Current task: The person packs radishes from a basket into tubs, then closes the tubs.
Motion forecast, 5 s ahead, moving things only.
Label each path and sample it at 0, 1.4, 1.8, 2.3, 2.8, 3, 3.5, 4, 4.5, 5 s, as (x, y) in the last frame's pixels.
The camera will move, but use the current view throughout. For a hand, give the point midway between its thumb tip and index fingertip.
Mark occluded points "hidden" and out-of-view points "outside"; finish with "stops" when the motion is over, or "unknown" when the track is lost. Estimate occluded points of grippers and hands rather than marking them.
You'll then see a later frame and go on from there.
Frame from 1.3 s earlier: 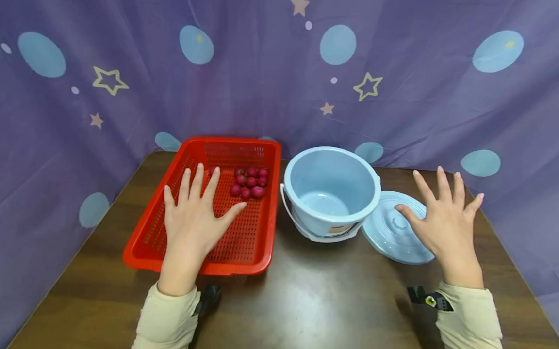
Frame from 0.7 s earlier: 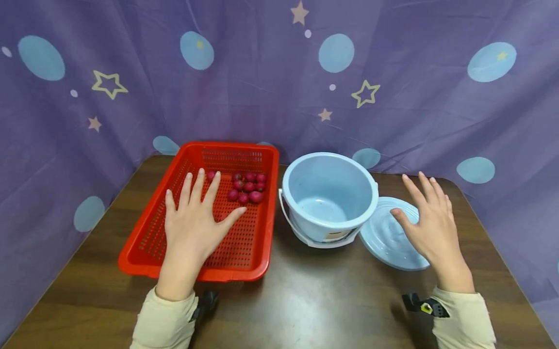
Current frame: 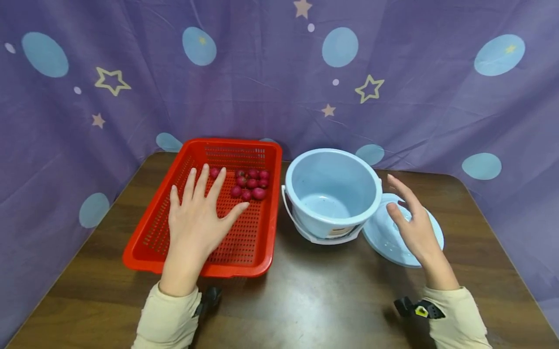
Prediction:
small red radish: (214, 173) (214, 173) (214, 173) (214, 173) (214, 173) (214, 173) (214, 173) (218, 174) (225, 161) (244, 153)
right hand: (382, 188) (370, 192) stops

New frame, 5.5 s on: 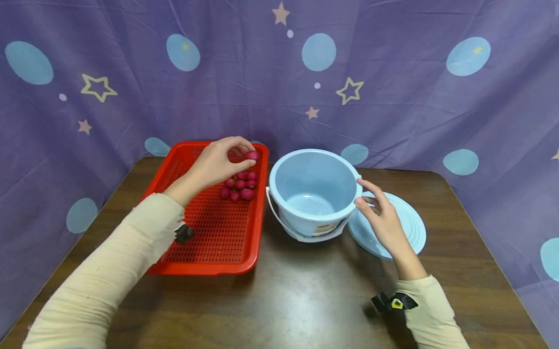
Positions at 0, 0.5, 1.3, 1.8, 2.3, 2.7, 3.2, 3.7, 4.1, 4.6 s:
small red radish: (252, 156) (276, 166) (281, 176) (297, 196) stops
left hand: (247, 158) (269, 168) (276, 178) (262, 170) (237, 171) (228, 178) (224, 188) (221, 194) (222, 191) (227, 185)

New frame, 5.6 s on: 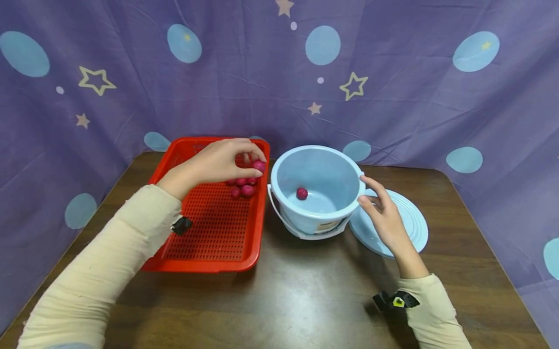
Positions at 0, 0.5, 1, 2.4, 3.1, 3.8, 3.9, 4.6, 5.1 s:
small red radish: (259, 167) (281, 173) (292, 180) hidden hidden hidden hidden hidden hidden
small red radish: (236, 192) (236, 192) (236, 192) (236, 192) (236, 192) (237, 191) (237, 190) (241, 173) (253, 170)
left hand: (256, 170) (277, 176) (288, 183) (244, 174) (237, 187) (233, 192) (233, 191) (237, 174) (247, 170)

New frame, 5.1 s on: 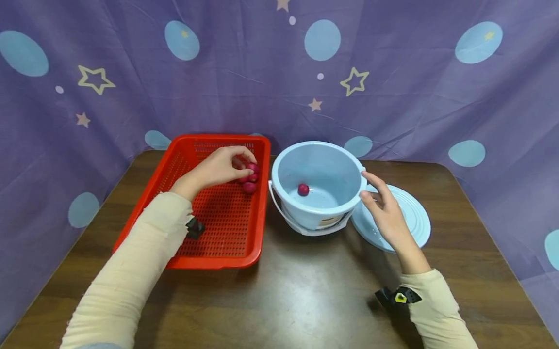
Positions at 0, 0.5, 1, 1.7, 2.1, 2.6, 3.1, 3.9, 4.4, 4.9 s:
small red radish: (252, 168) (266, 159) (283, 164) (289, 193) hidden hidden hidden hidden hidden hidden
left hand: (246, 168) (262, 160) (279, 165) (283, 169) (268, 160) (248, 170) (246, 182) (244, 191) (244, 192) (243, 183)

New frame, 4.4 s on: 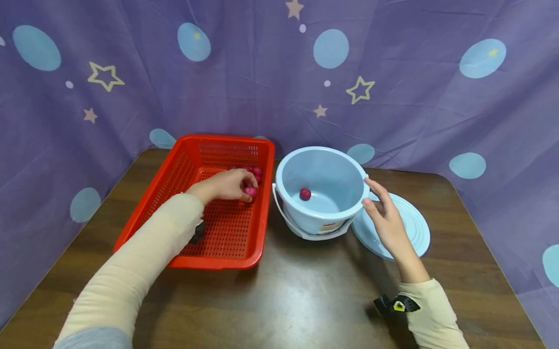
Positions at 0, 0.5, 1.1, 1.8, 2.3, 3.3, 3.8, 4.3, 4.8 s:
large oval red radish: (250, 191) (249, 182) (256, 168) (274, 157) (298, 168) hidden hidden (308, 206) (308, 206)
left hand: (247, 194) (247, 185) (254, 170) (273, 161) (297, 172) (299, 187) (278, 164) (253, 164) (237, 172)

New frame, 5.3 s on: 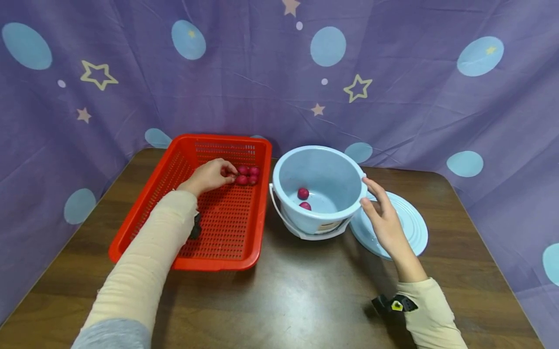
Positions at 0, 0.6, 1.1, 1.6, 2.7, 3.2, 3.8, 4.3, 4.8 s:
small red radish: (231, 177) (231, 177) (234, 172) (238, 165) (274, 162) (284, 172) (321, 201) stops
left hand: (229, 177) (228, 178) (230, 173) (236, 168) (271, 164) (280, 174) (276, 168) (255, 161) (245, 165)

